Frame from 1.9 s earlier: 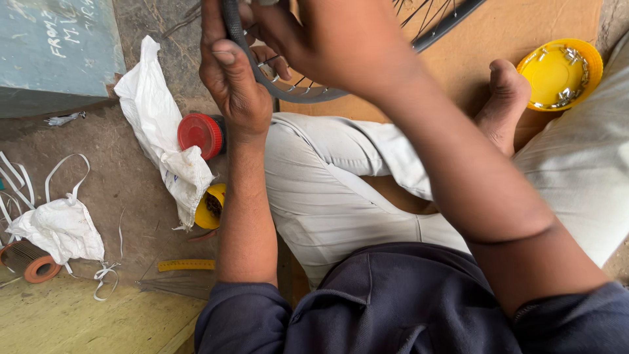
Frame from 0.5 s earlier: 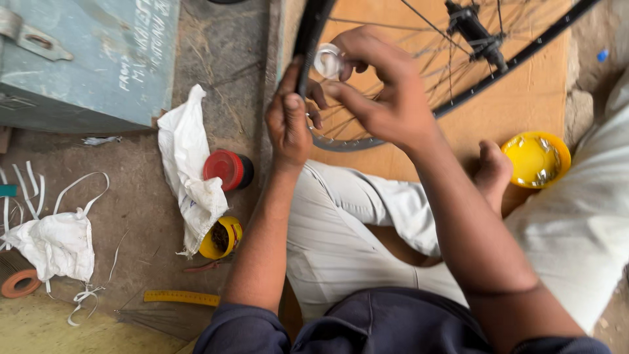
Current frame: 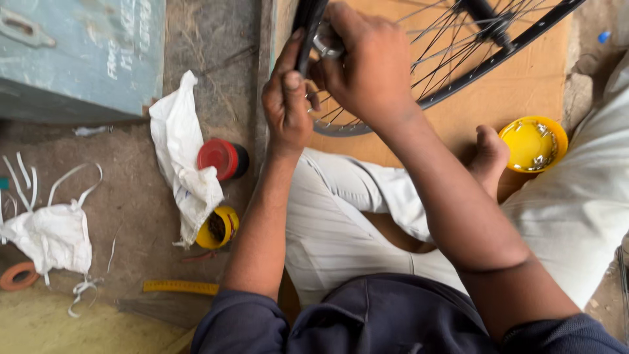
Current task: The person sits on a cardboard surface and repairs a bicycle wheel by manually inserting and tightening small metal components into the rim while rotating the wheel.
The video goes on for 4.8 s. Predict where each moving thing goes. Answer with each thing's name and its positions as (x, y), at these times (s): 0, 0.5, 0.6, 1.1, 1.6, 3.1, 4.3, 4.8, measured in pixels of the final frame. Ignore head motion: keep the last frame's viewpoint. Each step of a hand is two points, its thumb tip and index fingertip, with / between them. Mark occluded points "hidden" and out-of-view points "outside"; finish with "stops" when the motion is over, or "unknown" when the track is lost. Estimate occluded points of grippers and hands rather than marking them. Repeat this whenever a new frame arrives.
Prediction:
black spoked bicycle wheel: (462, 25) (458, 29) (458, 20) (447, 23) (450, 32) (464, 29) (437, 47) (469, 21)
round silver spoke wrench: (327, 41) (332, 43) (345, 29) (303, 50) (302, 55) (312, 48) (318, 31) (326, 41)
left hand: (291, 81)/(299, 40) (303, 88)/(303, 48) (320, 98)/(293, 56) (294, 82)/(276, 39) (287, 86)/(275, 43) (296, 81)/(286, 33) (275, 68)/(276, 26) (287, 72)/(295, 34)
right hand: (333, 59)/(330, 13) (324, 75)/(339, 43) (342, 69)/(354, 44) (306, 65)/(307, 35) (307, 73)/(309, 34) (312, 74)/(317, 40) (315, 47)/(320, 19) (328, 68)/(341, 30)

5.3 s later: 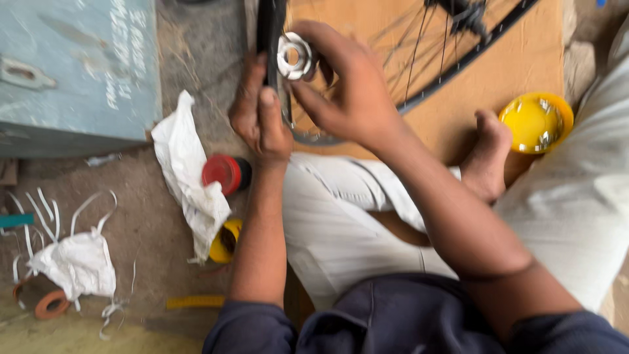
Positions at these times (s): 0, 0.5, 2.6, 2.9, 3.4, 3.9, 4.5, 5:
black spoked bicycle wheel: (432, 25) (444, 18) outside outside outside outside (401, 18) (455, 32)
round silver spoke wrench: (293, 56) (296, 57) outside hidden hidden hidden (442, 47) (363, 83)
left hand: (264, 91)/(264, 55) (271, 91)/(271, 57) outside outside outside outside (306, 101)/(287, 57) (326, 142)/(307, 94)
right hand: (303, 81)/(301, 49) (304, 77)/(299, 37) outside outside outside unknown

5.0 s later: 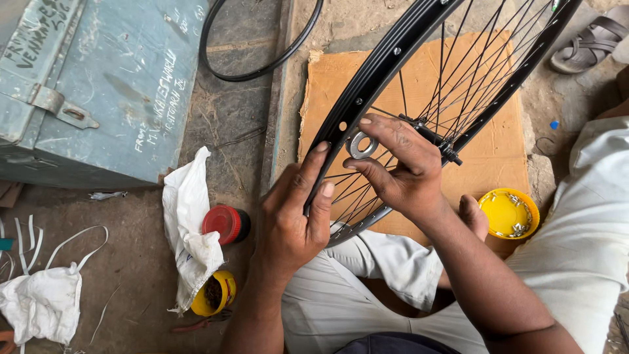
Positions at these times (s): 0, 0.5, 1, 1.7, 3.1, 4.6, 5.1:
black spoked bicycle wheel: (432, 113) (425, 98) (407, 115) (406, 131) (395, 153) (405, 164) (386, 162)
round silver spoke wrench: (362, 144) (373, 155) (384, 166) (399, 154) hidden (394, 195) hidden
left hand: (330, 183)/(322, 142) (348, 201)/(346, 163) (364, 230)/(322, 179) (362, 240)/(345, 202) (358, 240)/(349, 214) (380, 248)/(330, 200) (377, 254)/(323, 210)
right hand: (347, 164)/(365, 122) (383, 159)/(364, 150) (367, 175)/(372, 151) (413, 196)/(414, 173) (377, 211)/(371, 186) (385, 214)/(392, 181) (392, 221)/(394, 193)

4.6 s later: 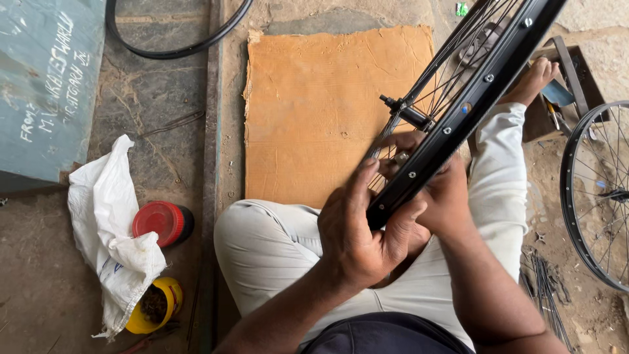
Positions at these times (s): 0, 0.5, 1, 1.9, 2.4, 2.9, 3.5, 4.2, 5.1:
black spoked bicycle wheel: (447, 108) (439, 102) (467, 93) (439, 95) (440, 103) (434, 109) (438, 107) (428, 101) (418, 103)
round silver spoke wrench: (400, 158) hidden hidden hidden (404, 138) (407, 146) (400, 155) hidden hidden
left hand: (416, 200)/(363, 156) (421, 202)/(368, 161) (402, 197)/(410, 159) (406, 192)/(403, 148) (409, 198)/(368, 147) (418, 210)/(374, 153) (420, 215)/(373, 165) (417, 211)/(371, 166) (396, 199)/(392, 156)
right hand: (394, 177)/(395, 147) (402, 183)/(397, 158) (439, 166)/(426, 143) (384, 164)/(380, 132) (417, 172)/(405, 141) (401, 182)/(395, 147) (380, 166)/(382, 144) (412, 176)/(399, 153) (399, 155)/(391, 133)

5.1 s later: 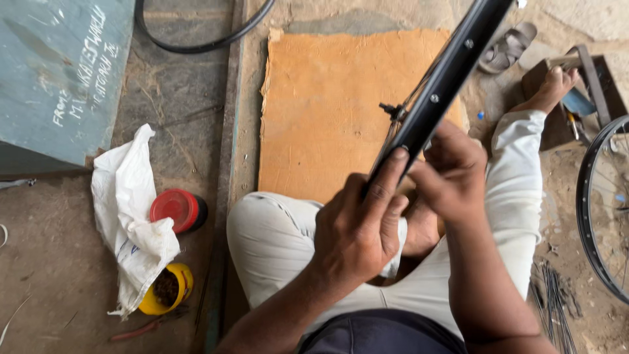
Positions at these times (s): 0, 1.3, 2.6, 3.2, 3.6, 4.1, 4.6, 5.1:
black spoked bicycle wheel: (432, 98) (441, 103) (438, 96) (439, 97) (423, 104) (407, 124) (403, 112) (419, 112)
round silver spoke wrench: hidden (411, 153) hidden hidden (387, 152) (378, 131) (392, 141) (406, 150)
left hand: (405, 195)/(403, 151) (414, 212)/(375, 165) (373, 209)/(385, 180) (388, 199)/(386, 160) (357, 188)/(359, 155) (357, 185)/(357, 191) (349, 199)/(342, 153) (388, 210)/(382, 176)
right hand: (411, 151)/(404, 129) (397, 165)/(402, 151) (435, 148)/(435, 135) (408, 158)/(399, 141) (377, 151)/(373, 135) (369, 138)/(371, 137) (376, 153)/(390, 135) (390, 153)/(395, 134)

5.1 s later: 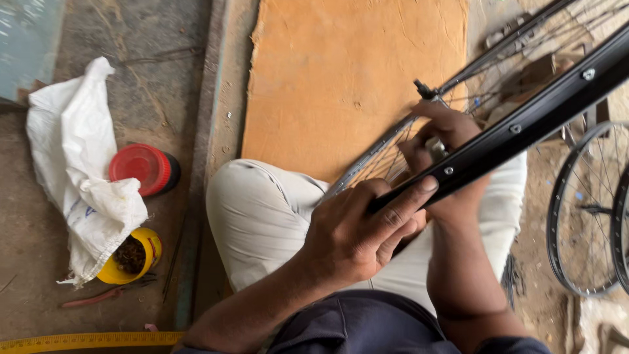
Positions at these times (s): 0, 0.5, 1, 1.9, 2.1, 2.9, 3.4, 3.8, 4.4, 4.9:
black spoked bicycle wheel: (482, 113) (478, 104) (489, 104) (493, 124) (491, 119) (513, 125) (538, 135) (518, 129) (540, 131) (522, 126)
round silver spoke wrench: (436, 149) (422, 144) hidden hidden (438, 168) (456, 184) (459, 160) (459, 164) (459, 174) (458, 160)
left hand: (416, 218)/(422, 183) (406, 217)/(413, 180) (397, 212)/(400, 180) (434, 228)/(408, 183) (438, 231)/(417, 186) (458, 236)/(442, 194) (439, 222)/(468, 193) (443, 220)/(452, 178) (477, 231)/(446, 162) (468, 233)/(431, 173)
right hand: (418, 149)/(426, 128) (398, 149)/(417, 135) (450, 181)/(452, 161) (429, 195)/(438, 167) (425, 183)/(435, 155) (447, 203)/(465, 175) (467, 192)/(472, 157) (435, 185)/(432, 158) (448, 179)/(459, 148) (439, 187)/(443, 162)

